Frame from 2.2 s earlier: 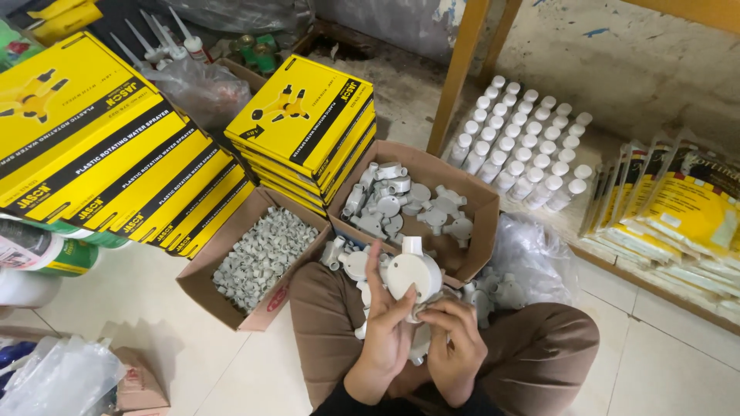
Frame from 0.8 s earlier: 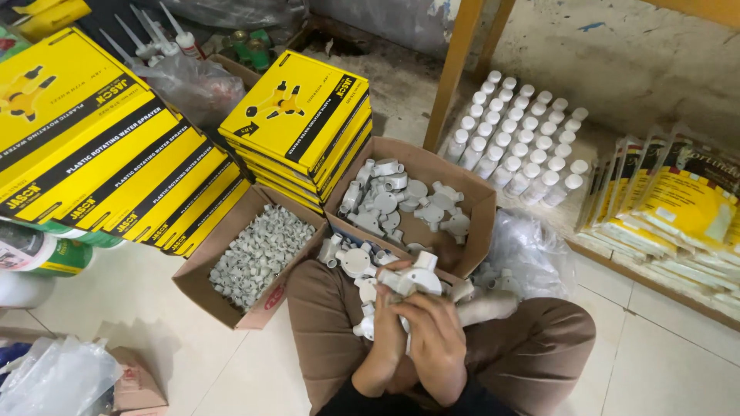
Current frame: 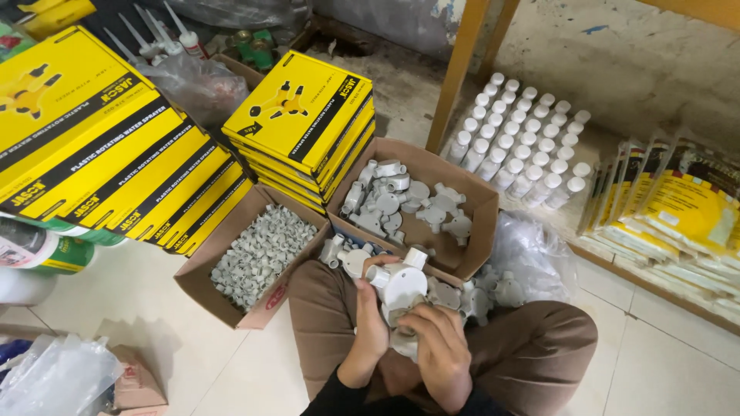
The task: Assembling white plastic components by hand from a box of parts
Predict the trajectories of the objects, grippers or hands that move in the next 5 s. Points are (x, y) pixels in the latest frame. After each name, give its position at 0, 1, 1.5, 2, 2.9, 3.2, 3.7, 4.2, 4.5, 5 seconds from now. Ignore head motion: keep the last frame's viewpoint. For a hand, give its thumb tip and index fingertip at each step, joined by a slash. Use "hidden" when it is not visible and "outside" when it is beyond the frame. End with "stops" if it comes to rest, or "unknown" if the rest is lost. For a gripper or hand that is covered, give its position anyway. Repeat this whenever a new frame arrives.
beige wiping cloth: (407, 324) (428, 281) (422, 343) (411, 336) (446, 287) (410, 323) (446, 301) (448, 288) (405, 329) (438, 289)
left hand: (357, 281)/(396, 265) (384, 285)/(423, 275) (371, 285)/(408, 267) (364, 281)/(398, 259) (376, 291)/(412, 274) (351, 283)/(393, 263) (357, 283)/(393, 266) (370, 290)/(405, 273) (353, 280)/(387, 260) (357, 281)/(397, 268)
right hand: (416, 322)/(401, 319) (418, 292)/(412, 285) (438, 287)/(426, 281) (438, 305)/(419, 299) (424, 295)/(411, 288) (425, 313)/(410, 308) (406, 323)/(393, 317) (416, 296)/(405, 289) (423, 307)/(404, 305) (402, 324)/(386, 315)

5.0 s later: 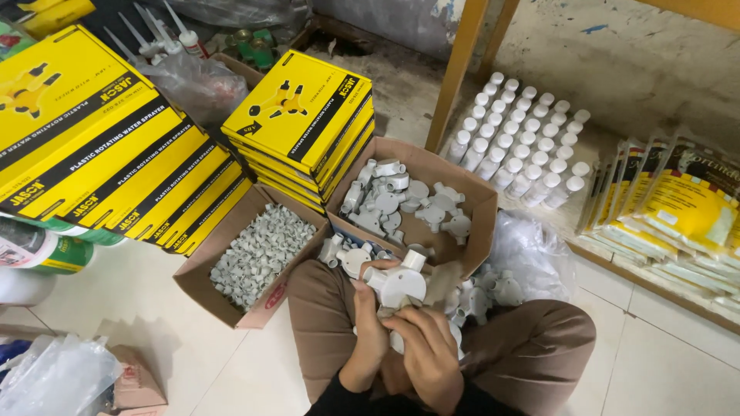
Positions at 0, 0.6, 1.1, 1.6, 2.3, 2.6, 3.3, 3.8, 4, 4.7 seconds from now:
white three-way junction box: (401, 287) (404, 295) (401, 306) (400, 297) (403, 277) (416, 287) (400, 280) (404, 284) (408, 289) (414, 286)
beige wiping cloth: (437, 291) (445, 296) (416, 355) (416, 325) (447, 297) (423, 332) (419, 306) (429, 306) (419, 336) (433, 305)
left hand: (356, 283)/(396, 270) (389, 290)/(401, 266) (384, 276)/(400, 281) (376, 267)/(386, 277) (376, 264)/(380, 239) (391, 284)/(410, 255) (364, 269)/(392, 248) (371, 274)/(397, 257) (375, 275)/(405, 257) (381, 272)/(414, 258)
right hand: (401, 326)/(386, 317) (468, 305)/(462, 306) (430, 314)/(415, 311) (429, 312)/(413, 310) (467, 288)/(466, 285) (428, 298)/(424, 288) (404, 318)/(392, 312) (409, 320)/(393, 313) (442, 290)/(421, 285) (410, 318)/(402, 313)

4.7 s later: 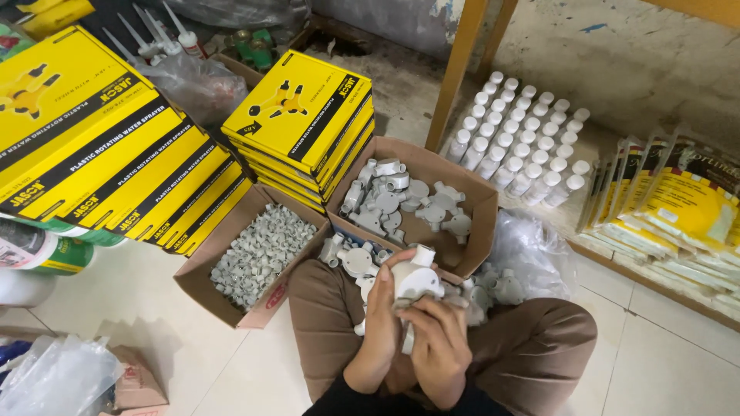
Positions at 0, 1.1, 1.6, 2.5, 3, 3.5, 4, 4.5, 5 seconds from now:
white three-way junction box: (415, 282) (410, 278) (411, 276) (417, 284) (407, 282) (391, 269) (408, 270) (418, 277) (430, 249)
beige wiping cloth: (434, 300) (410, 306) (418, 325) (425, 309) (437, 287) (411, 310) (406, 305) (421, 327) (426, 302)
left hand: (382, 268)/(414, 254) (373, 275)/(406, 251) (398, 285)/(416, 248) (389, 276)/(419, 265) (392, 276)/(373, 246) (393, 278)/(375, 240) (375, 281)/(396, 257) (396, 268)/(384, 268) (429, 251)/(415, 241)
right hand: (411, 314)/(402, 309) (414, 312)/(403, 307) (426, 309)/(414, 309) (432, 298)/(417, 295) (438, 286)/(428, 279) (408, 307)/(397, 304) (410, 304)/(398, 296) (426, 306)/(423, 306) (434, 270)/(435, 257)

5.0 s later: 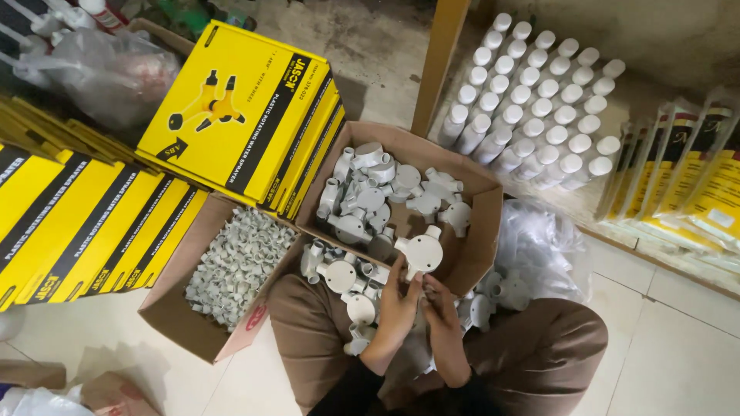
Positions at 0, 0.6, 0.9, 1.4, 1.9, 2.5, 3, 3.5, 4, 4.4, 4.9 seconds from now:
white three-way junction box: (422, 252) (431, 238) (431, 238) (431, 238) (431, 238) (434, 224) (447, 284) (410, 298) (406, 357) (428, 352) (408, 354)
beige wiping cloth: (416, 335) (415, 324) (415, 328) (469, 345) (484, 334) (490, 306) (489, 292) (425, 333) (431, 317) (455, 313) (435, 318)
left hand: (418, 274)/(403, 253) (412, 268)/(417, 265) (417, 275)/(423, 270) (449, 353)/(438, 361) (431, 287)/(426, 293) (452, 255)/(431, 218) (416, 273)/(454, 261) (386, 305)/(400, 271) (360, 362)/(404, 305) (409, 357)/(400, 300) (380, 328)/(407, 317)
right hand: (425, 298)/(425, 276) (421, 293)/(427, 267) (424, 301)/(427, 274) (521, 325)/(516, 305) (508, 331)/(512, 317) (520, 310)/(518, 293) (508, 301)/(507, 273) (425, 358)/(406, 349) (433, 323)/(425, 295) (483, 330)/(487, 306) (452, 344)/(447, 321)

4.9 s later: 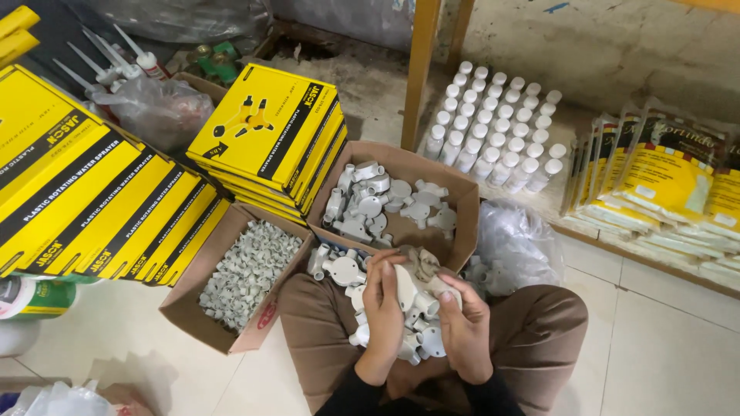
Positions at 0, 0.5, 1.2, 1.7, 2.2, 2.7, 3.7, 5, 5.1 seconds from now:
white three-way junction box: (409, 294) (383, 308) (394, 319) (388, 310) (388, 310) (388, 310) (388, 310) hidden hidden
beige wiping cloth: (430, 275) (426, 302) (418, 366) (450, 272) hidden hidden (426, 272) (424, 309) (426, 302)
white three-way junction box: (408, 252) (408, 252) (408, 252) (408, 252) (408, 252) (404, 243) (416, 290) (392, 311) (399, 313)
left hand: (385, 265)/(407, 262) (359, 302)/(384, 285) (384, 318)/(382, 308) (403, 240)/(408, 232) (403, 257)/(408, 255) (403, 264)/(399, 256) (416, 296)/(415, 277) (380, 320)/(403, 277) (392, 324)/(414, 281)
right hand: (445, 294)/(440, 278) (420, 323)/(416, 308) (417, 343)/(404, 343) (435, 242)/(440, 241) (421, 254)/(419, 253) (402, 254)/(406, 235) (429, 296)/(424, 260) (430, 328)/(423, 296) (436, 322)/(430, 287)

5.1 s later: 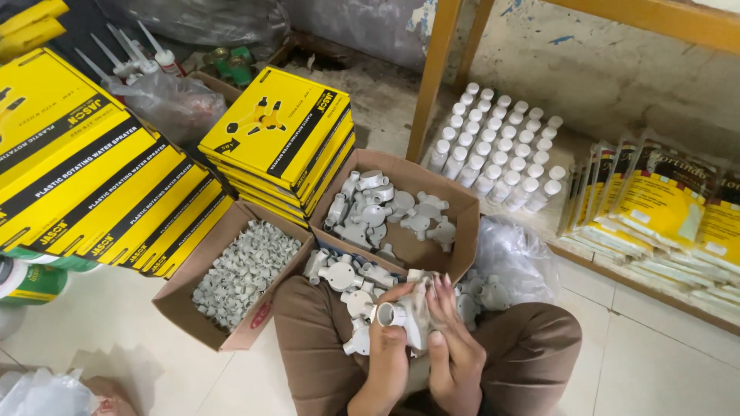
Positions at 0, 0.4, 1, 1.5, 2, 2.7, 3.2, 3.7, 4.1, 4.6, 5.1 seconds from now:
beige wiping cloth: (424, 310) (403, 328) (407, 323) (388, 336) (421, 325) (445, 314) (418, 333) (414, 347) (451, 311) (439, 312) (431, 387)
white three-way junction box: (402, 312) (385, 304) (386, 299) (382, 303) (390, 299) (386, 312) (390, 302) (414, 301) (419, 311) (410, 304) (408, 333)
left hand: (390, 329)/(413, 289) (350, 321)/(389, 284) (352, 313)/(368, 271) (354, 309)/(369, 271) (383, 304)/(393, 280) (343, 309)/(378, 288) (344, 280)/(386, 277) (379, 297)/(414, 277) (407, 295)/(408, 283) (398, 291)/(398, 277) (405, 349)/(412, 327)
right hand: (434, 330)/(428, 295) (412, 364)/(396, 333) (408, 358)/(399, 331) (395, 368)/(376, 339) (384, 364)/(372, 331) (490, 308)/(482, 305) (430, 336)/(420, 338) (445, 306)/(432, 292) (456, 321)/(454, 306) (443, 317)/(448, 308) (427, 314)/(413, 303)

